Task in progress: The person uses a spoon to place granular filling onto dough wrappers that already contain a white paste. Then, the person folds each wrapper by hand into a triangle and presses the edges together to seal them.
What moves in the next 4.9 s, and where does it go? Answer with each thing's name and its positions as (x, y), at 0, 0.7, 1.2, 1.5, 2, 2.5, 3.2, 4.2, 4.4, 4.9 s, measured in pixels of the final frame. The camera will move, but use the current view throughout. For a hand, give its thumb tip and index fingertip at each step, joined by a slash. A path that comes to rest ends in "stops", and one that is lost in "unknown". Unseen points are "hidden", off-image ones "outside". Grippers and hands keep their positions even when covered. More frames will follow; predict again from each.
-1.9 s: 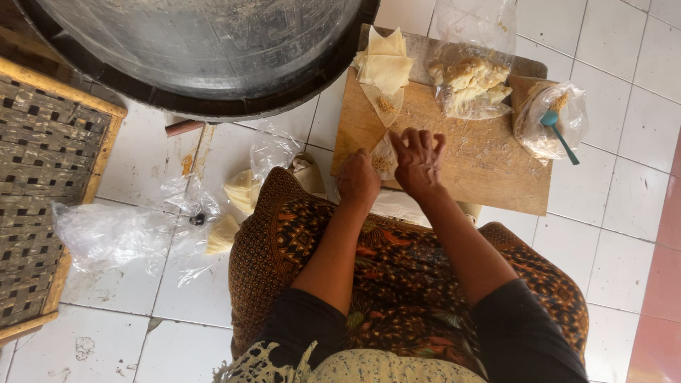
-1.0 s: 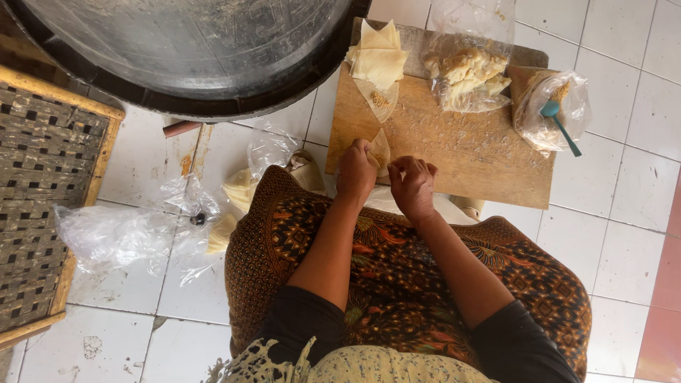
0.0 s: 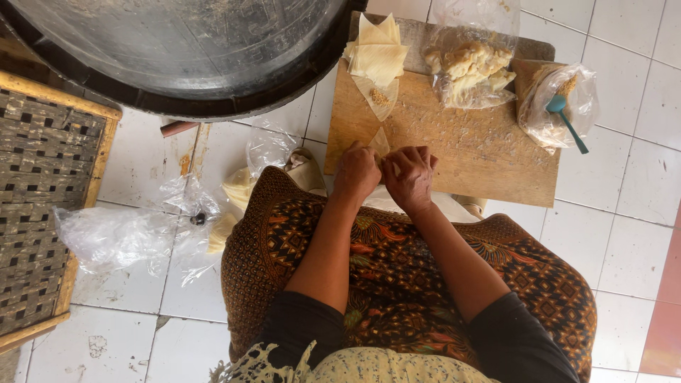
left hand: (371, 162)/(374, 156) (369, 157)/(370, 155) (371, 160)/(367, 159) (367, 162)/(366, 158) (370, 167)/(369, 160) (370, 155)/(368, 151) (366, 160)/(364, 142) (373, 129)/(363, 129) (374, 121)/(364, 123) (369, 120)/(360, 120)
right hand: (386, 162)/(388, 162) (378, 162)/(384, 157) (386, 158)/(382, 161) (382, 163)/(384, 162) (384, 166)/(383, 157) (381, 158)/(379, 152) (377, 159)/(382, 139) (397, 104)/(401, 101) (388, 95)/(395, 90) (385, 94)/(388, 91)

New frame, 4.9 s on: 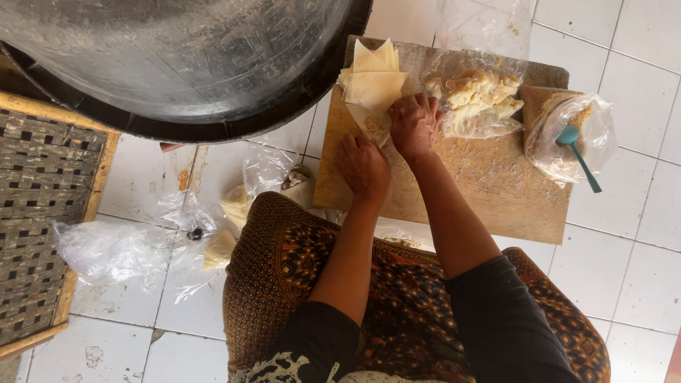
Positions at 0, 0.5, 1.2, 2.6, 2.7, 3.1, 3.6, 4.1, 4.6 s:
triangular dough wrapper with filling: (373, 123) (378, 129) (403, 182) (414, 192) (409, 191) (405, 188) (404, 185) stops
left hand: (374, 142)/(365, 141) (376, 146)/(367, 142) (377, 180)/(377, 174) (381, 180)/(383, 175) (383, 179)/(384, 175) (388, 176)/(389, 172) (383, 183)/(385, 172) (385, 188)/(389, 183) (384, 185)/(387, 176)
right hand: (392, 113)/(396, 109) (400, 123)/(402, 121) (421, 180)/(419, 177) (422, 175)/(425, 166) (419, 184)/(426, 179) (407, 195)/(413, 191) (409, 197)/(400, 187) (403, 191)/(404, 188) (400, 190)/(402, 188)

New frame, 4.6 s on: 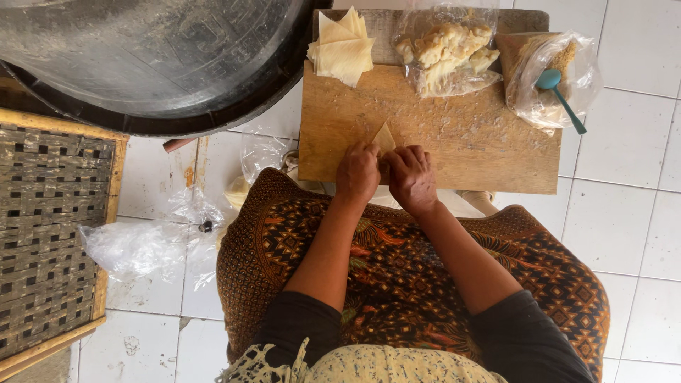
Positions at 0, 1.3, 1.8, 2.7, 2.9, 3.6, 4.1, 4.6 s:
left hand: (372, 158)/(375, 148) (377, 166)/(376, 163) (380, 167)/(380, 161) (379, 174)/(379, 160) (383, 173)/(380, 158) (376, 159)/(378, 158) (374, 153)/(374, 154) (375, 154)/(373, 150)
right hand: (388, 160)/(389, 158) (389, 163)/(393, 164) (443, 115)/(425, 88) (412, 157)/(389, 132) (396, 159)/(376, 140) (422, 155)/(401, 151) (388, 161)/(385, 159) (397, 154)/(389, 145)

